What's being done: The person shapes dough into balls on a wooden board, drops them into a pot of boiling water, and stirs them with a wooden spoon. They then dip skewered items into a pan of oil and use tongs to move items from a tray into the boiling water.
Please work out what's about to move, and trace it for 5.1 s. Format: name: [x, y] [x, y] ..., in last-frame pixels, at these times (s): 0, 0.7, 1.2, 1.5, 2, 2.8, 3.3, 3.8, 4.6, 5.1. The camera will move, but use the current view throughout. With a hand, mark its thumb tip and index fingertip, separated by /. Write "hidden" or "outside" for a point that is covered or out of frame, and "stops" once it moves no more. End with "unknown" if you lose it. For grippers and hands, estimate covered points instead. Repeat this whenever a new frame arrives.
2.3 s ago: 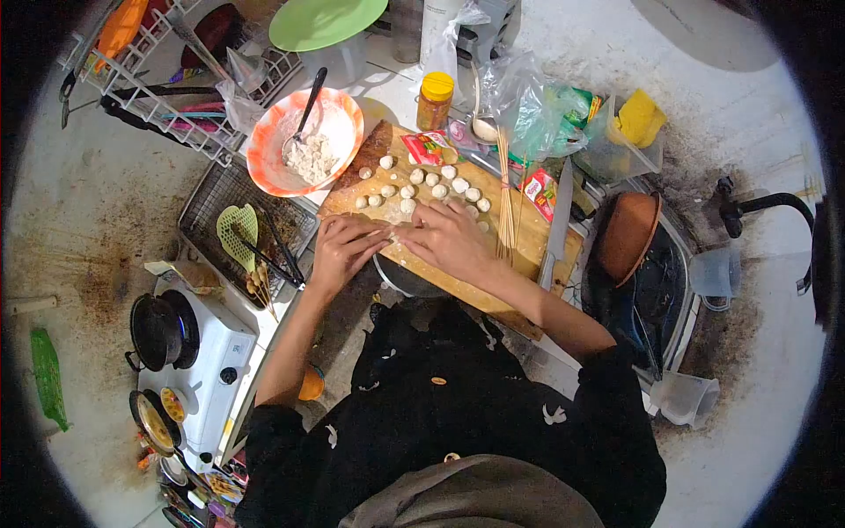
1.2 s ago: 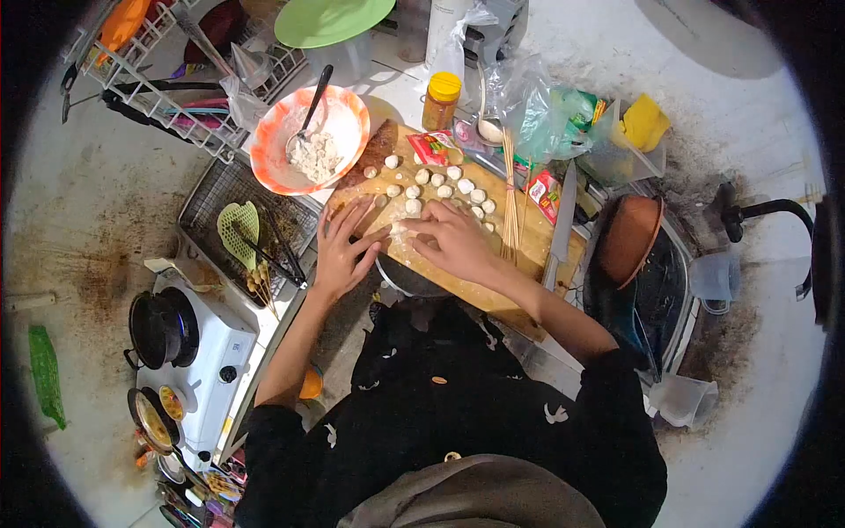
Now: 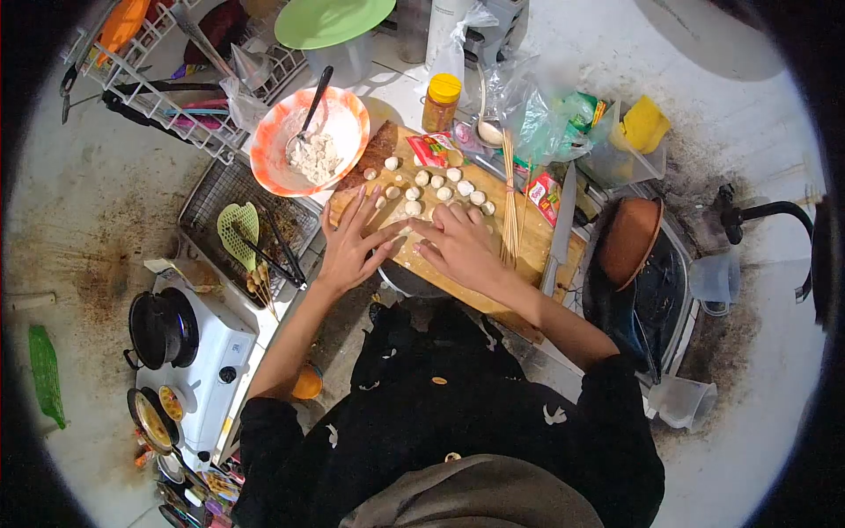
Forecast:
left hand: [391, 242]/[399, 225] [388, 247]/[398, 229] [389, 251]/[399, 232] [385, 246]/[395, 226] [388, 256]/[388, 229] [399, 262]/[392, 231] [395, 249]/[383, 227] [397, 245]/[383, 226] [394, 248]/[386, 230] [392, 240]/[384, 230]
right hand: [423, 250]/[421, 224] [423, 252]/[421, 232] [420, 249]/[417, 231] [417, 241]/[415, 229] [415, 246]/[405, 230] [417, 238]/[401, 228] [413, 237]/[406, 225] [411, 234]/[402, 217] [409, 231]/[403, 218] [414, 232]/[408, 224]

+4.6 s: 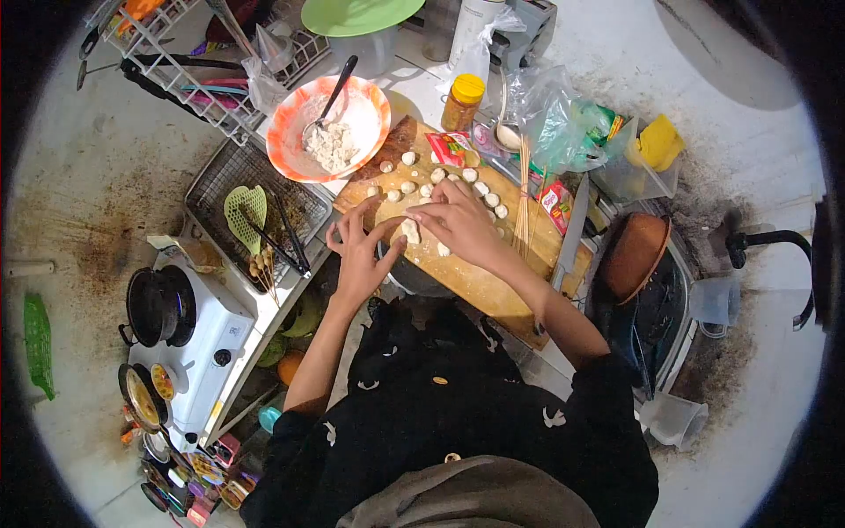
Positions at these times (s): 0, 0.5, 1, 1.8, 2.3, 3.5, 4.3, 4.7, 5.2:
right hand: [421, 227]/[416, 213] [426, 228]/[421, 219] [440, 234]/[418, 224] [423, 233]/[419, 220] [420, 238]/[421, 216] [431, 244]/[435, 234] [424, 248]/[425, 231] [422, 242]/[418, 221] [422, 245]/[420, 226]

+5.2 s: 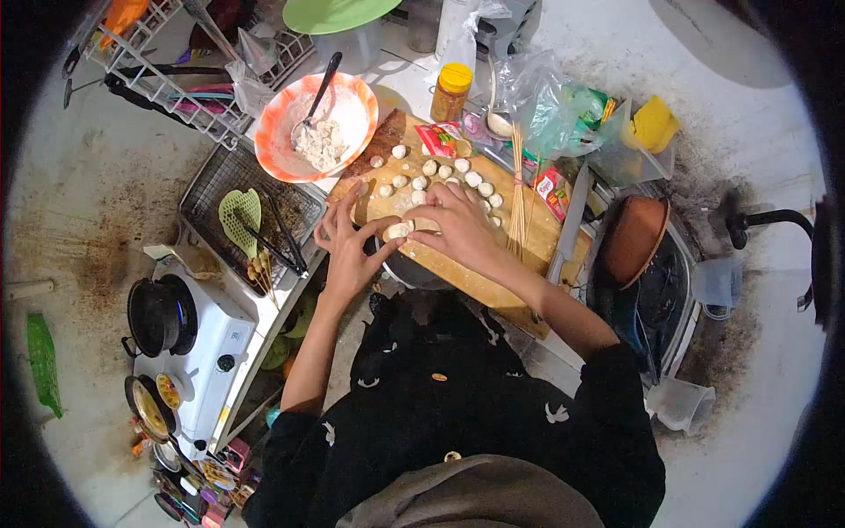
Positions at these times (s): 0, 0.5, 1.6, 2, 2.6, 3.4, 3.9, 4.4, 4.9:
flattened dough piece: [399, 231] [399, 231] [400, 234] [407, 230] [411, 236] [409, 238] [408, 236] [411, 238] [414, 240]
right hand: [416, 239]/[413, 219] [421, 237]/[416, 220] [426, 239]/[408, 236] [432, 241]/[409, 238] [447, 243]/[424, 240] [438, 240]/[413, 232] [424, 234]/[412, 224] [439, 235]/[412, 231] [446, 238]/[420, 233]

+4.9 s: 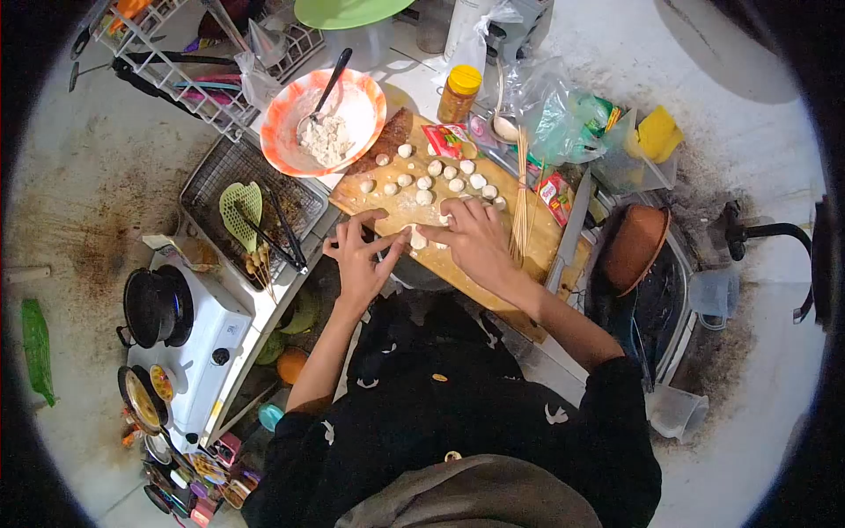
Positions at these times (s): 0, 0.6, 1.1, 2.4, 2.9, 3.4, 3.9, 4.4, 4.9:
flattened dough piece: [417, 239] [414, 237] [417, 242] [416, 239] [416, 229] [403, 220] [400, 234] stops
small white dough ball: [367, 186] [367, 186] [367, 186] [367, 186] [367, 186] [367, 186] [368, 187] [295, 321] [226, 389]
small white dough ball: [391, 189] [391, 189] [391, 189] [391, 189] [391, 189] [391, 189] [388, 190] [333, 279] [178, 343]
left hand: [405, 245]/[403, 233] [411, 243]/[409, 226] [406, 245]/[403, 235] [409, 246]/[406, 227] [400, 234]/[397, 214] [394, 235]/[403, 219] [371, 197]/[363, 180] [307, 326]/[293, 308] [228, 391]/[224, 383]
right hand: [450, 239]/[423, 232] [449, 240]/[425, 232] [454, 242]/[427, 236] [428, 242]/[427, 223] [426, 229]/[427, 221] [447, 206]/[445, 188] [392, 199]/[393, 187] [330, 287]/[323, 275] [178, 353]/[174, 343]

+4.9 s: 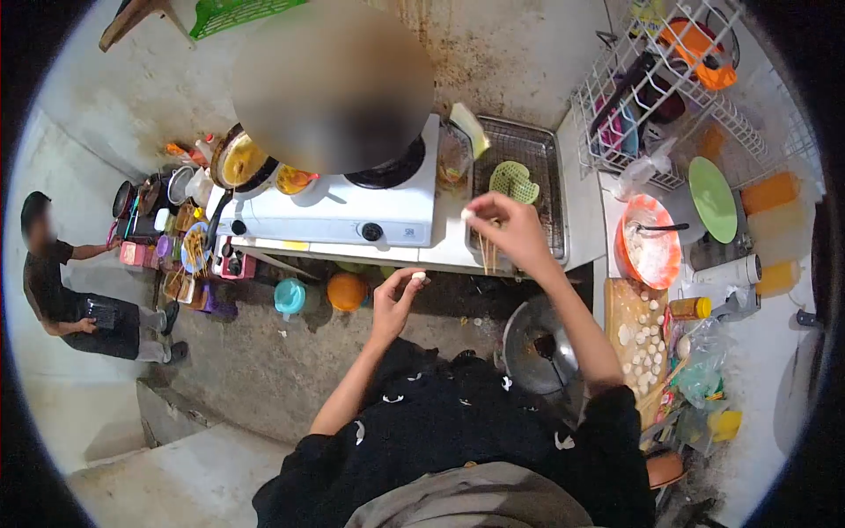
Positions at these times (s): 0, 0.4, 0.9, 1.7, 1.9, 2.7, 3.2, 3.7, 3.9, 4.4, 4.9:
small white dough ball: [419, 277] [342, 250] [334, 206] hidden hidden hidden hidden hidden hidden hidden hidden
small white dough ball: [467, 214] [381, 143] hidden hidden hidden hidden hidden hidden hidden hidden hidden
small white dough ball: [644, 296] [644, 296] [644, 296] [644, 296] [644, 296] [644, 296] [642, 301] [630, 306] [613, 300] [469, 238] [361, 149]
small white dough ball: [653, 304] [653, 304] [653, 304] [653, 304] [653, 304] [653, 304] [651, 308] [647, 324] [632, 321] [511, 254] [395, 146]
left hand: [420, 281]/[421, 272] [343, 255]/[343, 245] [334, 210]/[333, 198] [347, 212]/[344, 201] [374, 235]/[374, 231] [623, 317]/[648, 307] [647, 313]/[657, 303] [641, 315]/[645, 303] [624, 310]/[627, 297] [465, 230]/[470, 227] [357, 146]/[357, 139]
right hand: [472, 222]/[470, 211] [384, 142]/[386, 143] [352, 151]/[357, 147] [371, 135]/[373, 133] [379, 142]/[382, 142] [662, 323]/[663, 315] [654, 316]/[657, 309] [650, 331]/[655, 321] [635, 328]/[638, 317] [508, 255]/[506, 242] [386, 145]/[393, 135]

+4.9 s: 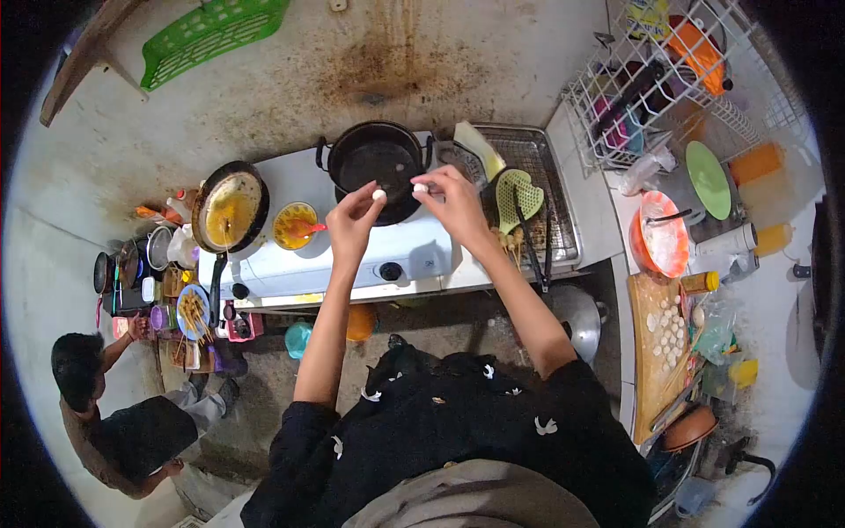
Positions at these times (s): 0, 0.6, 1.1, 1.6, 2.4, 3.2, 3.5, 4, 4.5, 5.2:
flattened dough piece: [651, 322] [651, 322] [651, 322] [651, 322] [653, 324] [382, 256] [342, 240] [365, 209] hidden hidden
white dough ball: [665, 321] [665, 321] [665, 321] [665, 321] [667, 323] [424, 199] [394, 174] hidden hidden hidden
left hand: [380, 196]/[376, 186] [380, 175]/[380, 163] [529, 319]/[529, 316] [650, 323]/[656, 314] [657, 334]/[666, 324] [387, 259]/[385, 250] [343, 243]/[339, 229] [359, 221]/[347, 197] [338, 243]/[333, 228] [365, 296]/[357, 281]
right hand: [416, 193]/[420, 178] [406, 175]/[404, 171] [550, 311]/[553, 311] [672, 335]/[681, 328] [669, 329]/[674, 322] [425, 203]/[428, 194] [396, 177]/[394, 171] [368, 208]/[370, 203] [363, 182]/[361, 175] [373, 286]/[381, 283]

